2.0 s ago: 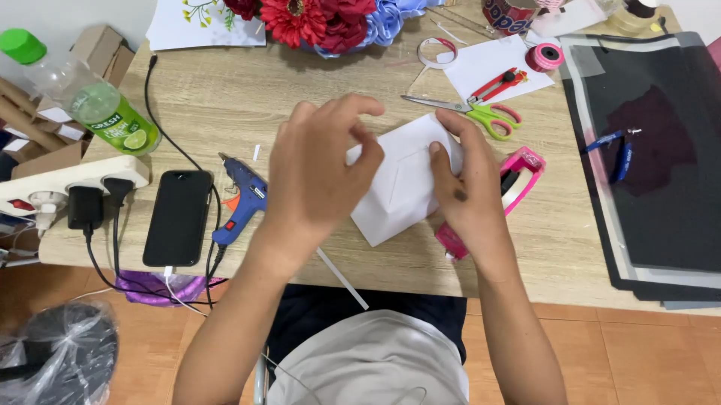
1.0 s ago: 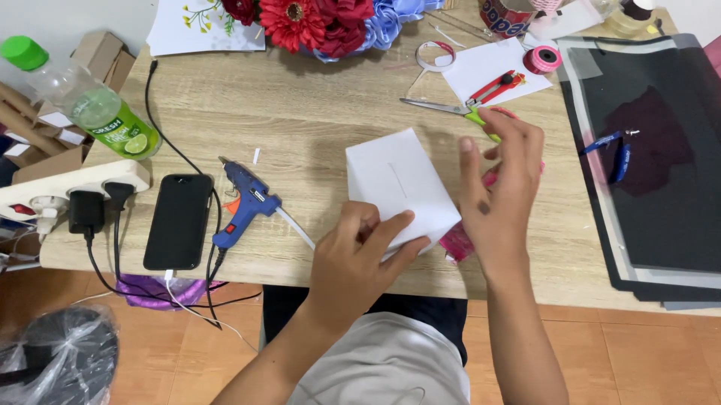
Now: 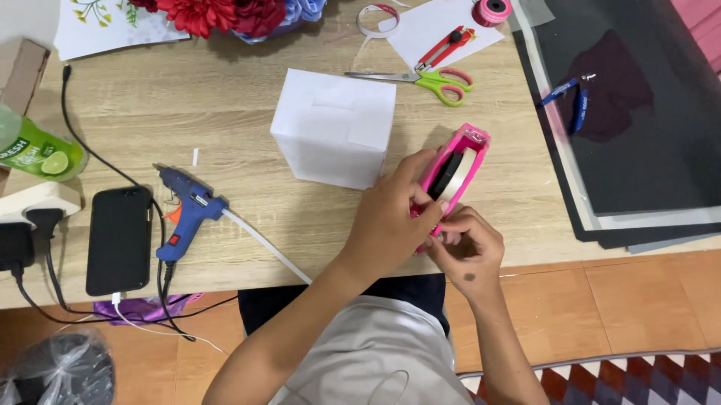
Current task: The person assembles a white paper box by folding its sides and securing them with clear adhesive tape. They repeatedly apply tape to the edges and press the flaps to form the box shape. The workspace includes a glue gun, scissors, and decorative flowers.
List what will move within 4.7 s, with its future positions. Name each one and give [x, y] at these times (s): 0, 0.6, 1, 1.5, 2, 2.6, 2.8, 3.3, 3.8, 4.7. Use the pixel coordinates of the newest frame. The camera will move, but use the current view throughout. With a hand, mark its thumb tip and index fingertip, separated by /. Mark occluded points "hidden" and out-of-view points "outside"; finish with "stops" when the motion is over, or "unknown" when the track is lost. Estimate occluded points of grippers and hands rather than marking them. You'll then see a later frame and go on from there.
white paper box: [333, 126] [333, 126] [333, 126] [333, 126] [333, 126] [333, 126] [333, 126] [327, 128] [330, 126] [328, 147]
strip of clear tape: hidden hidden [404, 225] [360, 220] [356, 165] [339, 127] [339, 129] [337, 132] [344, 129] hidden
left hand: [444, 208]/[437, 154] [417, 247]/[404, 213] [402, 224]/[395, 223] [358, 219]/[351, 226] [363, 190]/[352, 172] [334, 147]/[301, 139] [330, 143]/[294, 143] [333, 146]/[290, 162] [332, 149]/[304, 171] [342, 193]/[278, 154]
right hand: [420, 233]/[433, 228] [419, 234]/[432, 226] [422, 234]/[433, 227] [380, 250]/[391, 195] [363, 153]/[358, 155] [343, 106]/[344, 102] [345, 107]/[346, 100] [342, 114]/[342, 106] [357, 98]/[370, 43] [372, 141]/[391, 103]

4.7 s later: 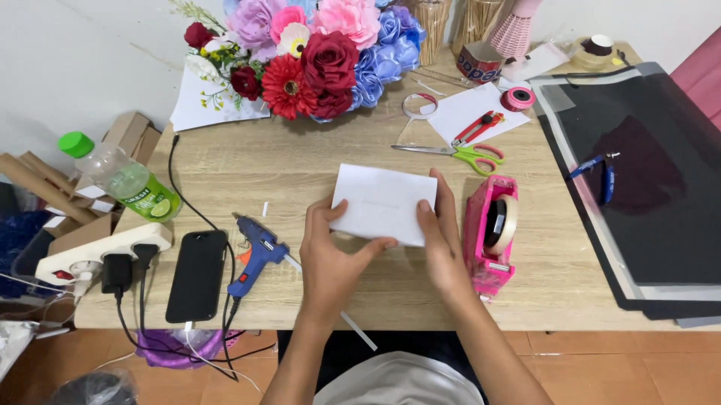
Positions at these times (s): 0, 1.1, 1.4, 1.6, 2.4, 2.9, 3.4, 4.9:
white paper box: [383, 206] [387, 217] [385, 215] [384, 215] [385, 215] [387, 230] [386, 228] [379, 210]
left hand: [397, 243]/[344, 209] [394, 259]/[372, 222] [386, 265]/[370, 232] [390, 266]/[368, 232] [372, 259]/[381, 252] [378, 290]/[318, 216] [407, 285]/[384, 251] [435, 277]/[434, 294]
right hand: [425, 202]/[438, 173] [427, 249]/[439, 214] [400, 268]/[433, 222] [394, 267]/[429, 222] [410, 258]/[402, 257] [432, 286]/[420, 262] [421, 298]/[454, 247] [489, 288]/[499, 283]

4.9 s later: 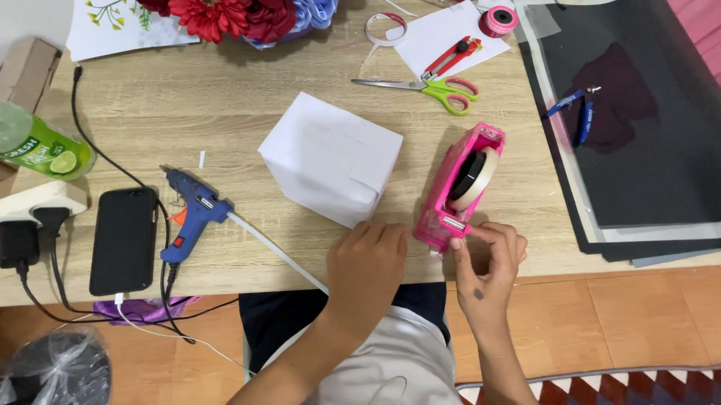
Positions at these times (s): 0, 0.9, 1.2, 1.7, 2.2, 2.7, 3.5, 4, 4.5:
white paper box: [331, 159] [331, 159] [331, 159] [326, 154] [330, 156] [332, 154] [337, 116] stops
pink tape dispenser: [461, 187] [383, 204] [383, 204] [383, 204] [383, 204] [383, 204] [383, 204] [465, 183] [461, 189]
strip of clear tape: hidden [361, 222] [367, 187] [362, 156] [352, 159] [359, 163] hidden hidden hidden
left hand: [397, 231]/[395, 249] [359, 241]/[360, 211] [312, 211]/[316, 183] [347, 200]/[337, 170] [363, 209]/[352, 182] [370, 204]/[345, 179] [384, 224]/[397, 197] [455, 214]/[449, 173] [439, 268]/[440, 241]
right hand: [455, 240]/[465, 233] [363, 228]/[364, 214] [377, 174]/[377, 174] [364, 145]/[364, 138] [355, 148]/[352, 142] [365, 144]/[383, 63] [451, 232]/[469, 213] [455, 238]/[464, 232] [457, 237]/[467, 239]

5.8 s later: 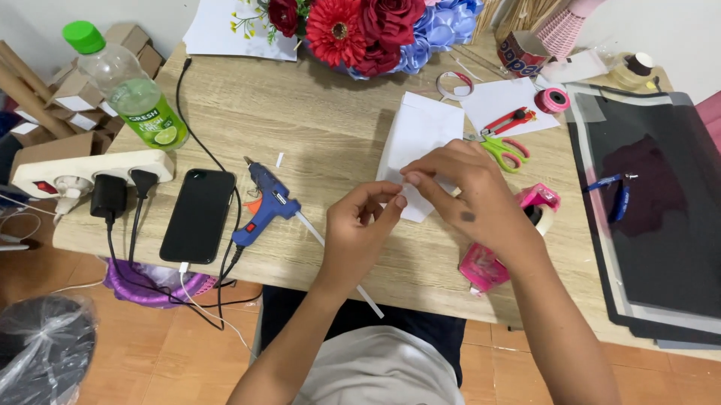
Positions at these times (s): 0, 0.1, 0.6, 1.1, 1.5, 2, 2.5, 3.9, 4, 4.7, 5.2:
white paper box: [420, 149] [420, 149] [420, 149] [421, 152] [420, 153] [423, 152] [425, 155] [420, 153] [421, 152] [424, 153] [426, 165]
strip of clear tape: [403, 186] [402, 181] [400, 174] [399, 170] [398, 169] [396, 163] [404, 156] hidden hidden hidden hidden
left hand: [402, 198]/[399, 194] [398, 195]/[396, 190] [401, 189]/[369, 160] [398, 186]/[366, 159] [398, 183]/[368, 160] [391, 175]/[373, 164] [398, 194]/[387, 145] [441, 205]/[394, 142] [440, 205]/[395, 143] [448, 204]/[414, 151] [437, 213]/[412, 145]
right hand: [408, 177]/[403, 175] [410, 161]/[410, 173] [402, 157]/[402, 159] [402, 154]/[400, 151] [403, 156]/[401, 153] [407, 153]/[401, 151] [411, 145]/[406, 143] [404, 140]/[406, 108] [405, 141]/[434, 79] [418, 139]/[424, 96] [469, 137]/[453, 118]

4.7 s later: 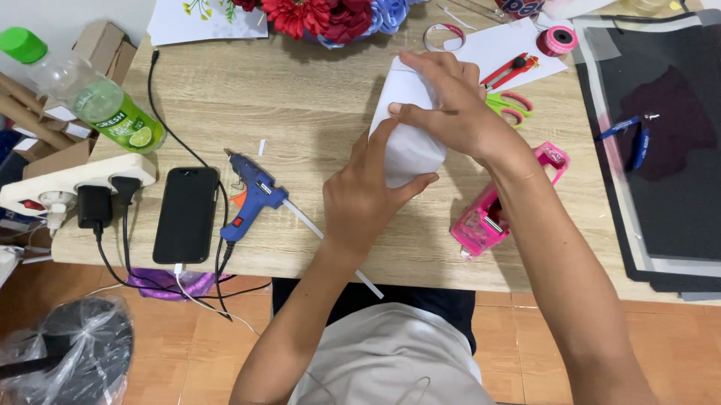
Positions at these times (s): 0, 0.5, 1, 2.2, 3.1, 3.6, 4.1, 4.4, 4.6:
white paper box: [410, 121] [412, 135] [417, 168] [418, 172] [420, 135] stops
pink tape dispenser: [509, 199] [509, 199] [509, 199] [509, 199] [537, 194] [532, 199] [543, 182] stops
strip of clear tape: hidden hidden hidden hidden hidden [477, 234] [442, 230] [449, 230] [451, 215]
left hand: [437, 175]/[391, 123] [425, 187]/[388, 116] [423, 213]/[380, 137] [424, 217]/[430, 196] [525, 225]/[543, 175] [468, 237]/[470, 231] [442, 230]/[439, 235] [453, 231]/[452, 235] [448, 226]/[449, 220]
right hand: [395, 108]/[399, 58] [450, 99]/[431, 79] [477, 189]/[458, 158] [451, 220]/[454, 180] [490, 245]/[503, 245] [491, 241]/[504, 240] [508, 235]/[538, 222] [450, 230]/[450, 211] [459, 201]/[452, 199]

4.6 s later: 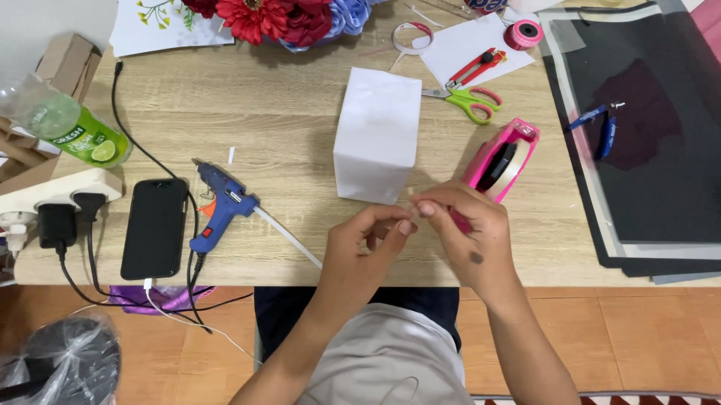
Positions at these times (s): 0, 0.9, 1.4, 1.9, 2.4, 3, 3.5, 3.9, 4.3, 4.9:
strip of clear tape: [411, 214] [415, 165] [406, 164] [408, 160] [410, 149] [413, 142] [417, 145] hidden hidden hidden
left hand: [408, 225]/[410, 219] [387, 195]/[399, 154] [409, 184]/[398, 154] [400, 170]/[399, 157] [401, 170]/[401, 162] [402, 171]/[394, 163] [401, 172]/[393, 164] [401, 168]/[395, 146] [401, 169]/[406, 144] [399, 165]/[414, 140]
right hand: [418, 200]/[411, 197] [423, 167]/[417, 158] [417, 169]/[408, 160] [417, 164]/[413, 155] [419, 142]/[412, 136] [418, 135]/[413, 130] [423, 138]/[455, 61] [445, 123]/[431, 104] [420, 169]/[430, 148] [417, 165]/[420, 140]

